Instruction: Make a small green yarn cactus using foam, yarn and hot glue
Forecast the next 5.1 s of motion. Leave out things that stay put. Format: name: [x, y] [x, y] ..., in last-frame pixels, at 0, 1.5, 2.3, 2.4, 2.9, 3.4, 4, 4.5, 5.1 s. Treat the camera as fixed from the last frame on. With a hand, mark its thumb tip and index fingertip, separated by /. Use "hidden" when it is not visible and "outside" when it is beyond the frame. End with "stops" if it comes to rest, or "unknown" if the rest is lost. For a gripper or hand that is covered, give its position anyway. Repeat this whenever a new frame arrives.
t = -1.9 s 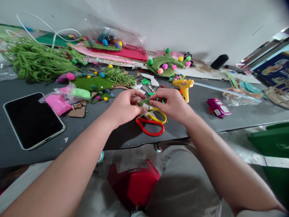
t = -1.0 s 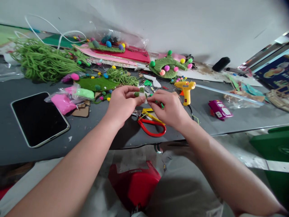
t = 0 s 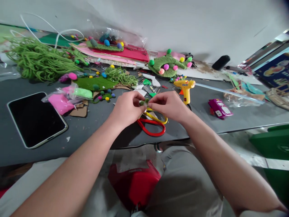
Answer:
small white foam cactus wrapped in green yarn: [144, 103] [145, 91] [147, 102] [148, 101] [143, 89] [141, 87] [151, 101] [146, 100] [140, 88]
left hand: [149, 106]/[145, 103] [147, 93]/[139, 89] [150, 107]/[146, 98] [148, 105]/[146, 98] [147, 93]/[138, 86] [145, 91]/[135, 85] [154, 107]/[147, 97] [146, 105]/[146, 96] [145, 91]/[133, 86]
right hand: [150, 106]/[148, 108] [153, 100]/[147, 104] [153, 104]/[153, 104] [152, 104]/[152, 105] [151, 99]/[144, 98] [153, 100]/[144, 99] [154, 102]/[152, 103] [151, 104]/[150, 106] [153, 101]/[144, 100]

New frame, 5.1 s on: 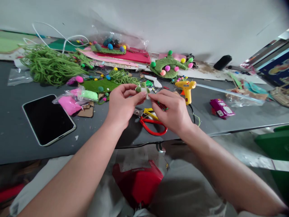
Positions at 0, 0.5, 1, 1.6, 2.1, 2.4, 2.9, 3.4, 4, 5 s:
small white foam cactus wrapped in green yarn: [143, 90] [148, 91] [153, 103] [148, 96] [148, 94] [150, 104] [147, 95] [150, 102] [149, 97] [150, 102]
left hand: [148, 93]/[137, 88] [151, 95]/[141, 89] [158, 108]/[149, 98] [153, 101]/[143, 95] [151, 98]/[142, 91] [153, 108]/[147, 99] [150, 99]/[142, 92] [151, 106]/[147, 97] [153, 101]/[145, 94] [152, 106]/[147, 98]
right hand: [155, 102]/[147, 101] [157, 102]/[150, 104] [160, 98]/[160, 101] [153, 99]/[153, 103] [155, 102]/[152, 103] [158, 102]/[157, 105] [156, 104]/[152, 106] [159, 105]/[155, 106] [157, 105]/[155, 107] [158, 109]/[156, 111]

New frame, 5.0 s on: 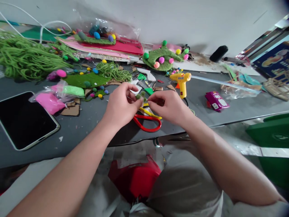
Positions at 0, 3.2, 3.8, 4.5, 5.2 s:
small white foam cactus wrapped in green yarn: [141, 97] [137, 97] [133, 89] [136, 96] [134, 89]
left hand: [144, 101]/[139, 93] [136, 102]/[134, 90] [136, 92]/[130, 84] [138, 97]/[134, 89] [135, 92]/[130, 84]
right hand: [151, 104]/[148, 106] [144, 96]/[143, 97] [142, 94]/[140, 94] [143, 95]/[141, 96] [142, 96]/[143, 96]

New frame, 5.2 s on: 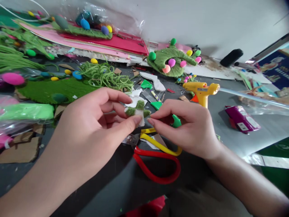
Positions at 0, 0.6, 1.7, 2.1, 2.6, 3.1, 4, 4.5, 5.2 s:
small white foam cactus wrapped in green yarn: [139, 112] [139, 122] [140, 119] [140, 121] [139, 119] [133, 110] [133, 109] [130, 105] [132, 106]
yellow hot glue gun: [202, 91] [202, 91] [202, 91] [202, 91] [202, 91] [202, 91] [201, 86] [204, 103] [198, 118]
left hand: [140, 116]/[132, 102] [140, 121]/[135, 109] [143, 123]/[138, 105] [143, 124]/[140, 107] [146, 121]/[140, 106] [141, 118]/[132, 99] [143, 112]/[133, 100] [140, 107]/[131, 97] [142, 107]/[133, 98]
right hand: [151, 122]/[154, 125] [153, 128]/[146, 134] [154, 121]/[153, 126] [155, 121]/[147, 125] [153, 121]/[152, 127] [162, 139]/[160, 140] [197, 96]/[200, 98] [186, 116]/[179, 111] [177, 132]/[177, 134]

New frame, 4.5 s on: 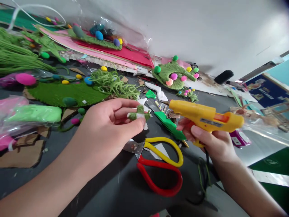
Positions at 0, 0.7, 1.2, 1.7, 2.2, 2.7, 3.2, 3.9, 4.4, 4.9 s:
yellow hot glue gun: [205, 118] [195, 131] [194, 131] [195, 131] [195, 131] [198, 128] [215, 109] [206, 104] stops
left hand: [149, 118]/[139, 107] [151, 118]/[142, 108] [150, 120]/[141, 108] [150, 118]/[140, 107] [151, 119]/[140, 106] [143, 112]/[135, 100] unknown
right hand: [190, 128]/[183, 124] [181, 143]/[181, 145] [181, 144]/[180, 145] [180, 144]/[184, 148] [180, 144]/[183, 148] [184, 139]/[180, 139] [203, 115]/[203, 114] [209, 119]/[222, 125] [194, 121]/[187, 117] [206, 189]/[214, 187]

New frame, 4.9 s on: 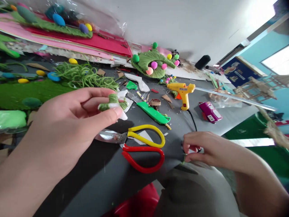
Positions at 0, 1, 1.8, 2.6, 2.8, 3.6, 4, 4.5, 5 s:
small white foam cactus wrapped in green yarn: [114, 105] [114, 106] [120, 112] [123, 114] stops
small brown and red cardboard scrap: [167, 98] [166, 98] [146, 89] [135, 105] [135, 106] [134, 107] [133, 108] stops
left hand: [122, 110]/[110, 93] [124, 110]/[116, 96] [128, 113]/[122, 99] [129, 120]/[123, 102] [129, 117]/[123, 102] [128, 118]/[123, 101] [129, 116]/[124, 103] [129, 116]/[124, 104] [130, 115]/[125, 105]
right hand: [185, 160]/[191, 158] [172, 99]/[172, 103] [152, 91]/[150, 99] [140, 103]/[132, 106] [139, 104]/[132, 107] [139, 106]/[133, 106] [138, 108]/[133, 107] [138, 110]/[133, 108] [139, 112]/[133, 110]

